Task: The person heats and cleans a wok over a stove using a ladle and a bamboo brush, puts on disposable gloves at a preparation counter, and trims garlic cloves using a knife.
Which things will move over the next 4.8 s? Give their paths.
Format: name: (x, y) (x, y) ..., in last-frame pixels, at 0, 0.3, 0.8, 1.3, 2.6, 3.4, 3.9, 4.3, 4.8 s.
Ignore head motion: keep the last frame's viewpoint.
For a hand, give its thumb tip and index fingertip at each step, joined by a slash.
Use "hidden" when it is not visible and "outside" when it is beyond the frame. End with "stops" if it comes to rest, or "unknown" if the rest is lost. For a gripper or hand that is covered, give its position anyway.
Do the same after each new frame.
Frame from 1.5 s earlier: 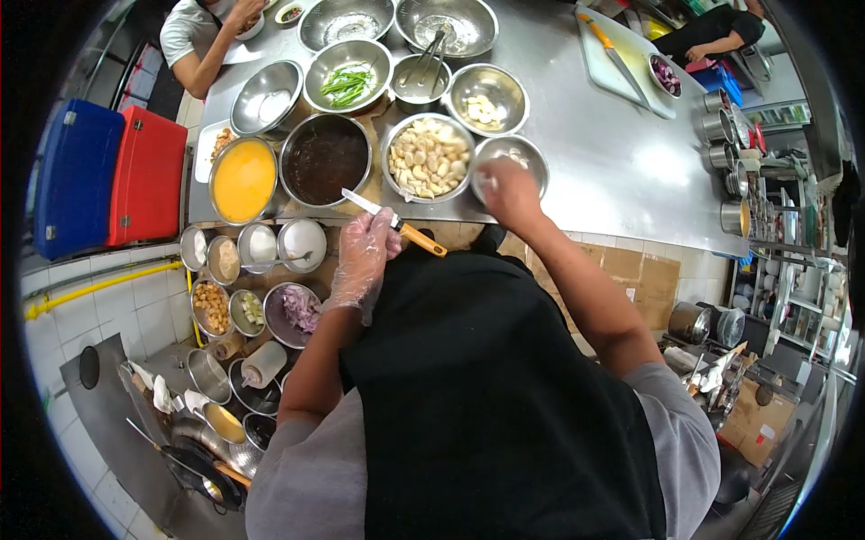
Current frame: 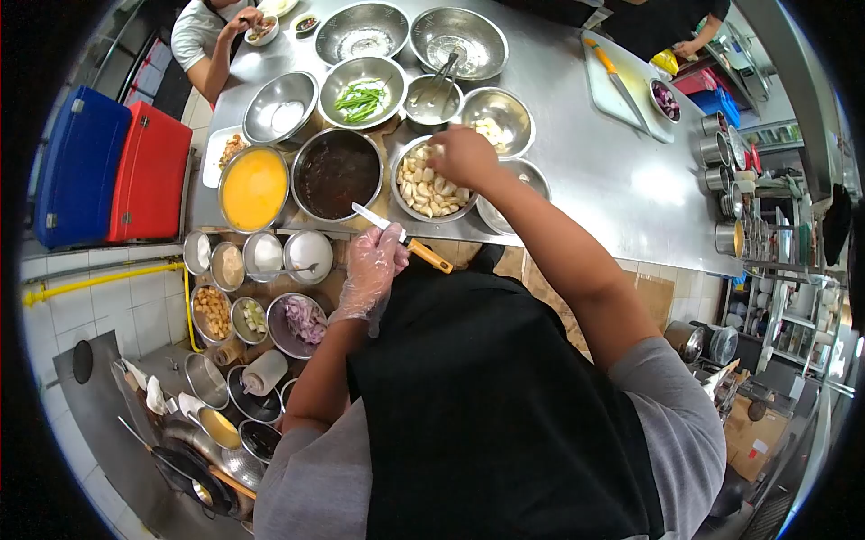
small knife with orange handle: (403, 238) (398, 241) (403, 234) (404, 237) (400, 241) (431, 234) (417, 236) (427, 233) (431, 234)
left hand: (395, 227)/(402, 238) (391, 230)/(397, 243) (398, 224)/(401, 235) (398, 226)/(402, 240) (394, 231)/(399, 244) (425, 218)/(426, 237) (411, 224)/(415, 240) (423, 221)/(424, 236) (426, 223)/(427, 236)
right hand: (433, 160)/(436, 144) (437, 147)/(437, 142) (501, 165)/(501, 166) (464, 164)/(468, 152) (444, 147)/(441, 145) (478, 167)/(485, 169) (449, 165)/(454, 168) (442, 167)/(454, 170) (458, 164)/(465, 166)

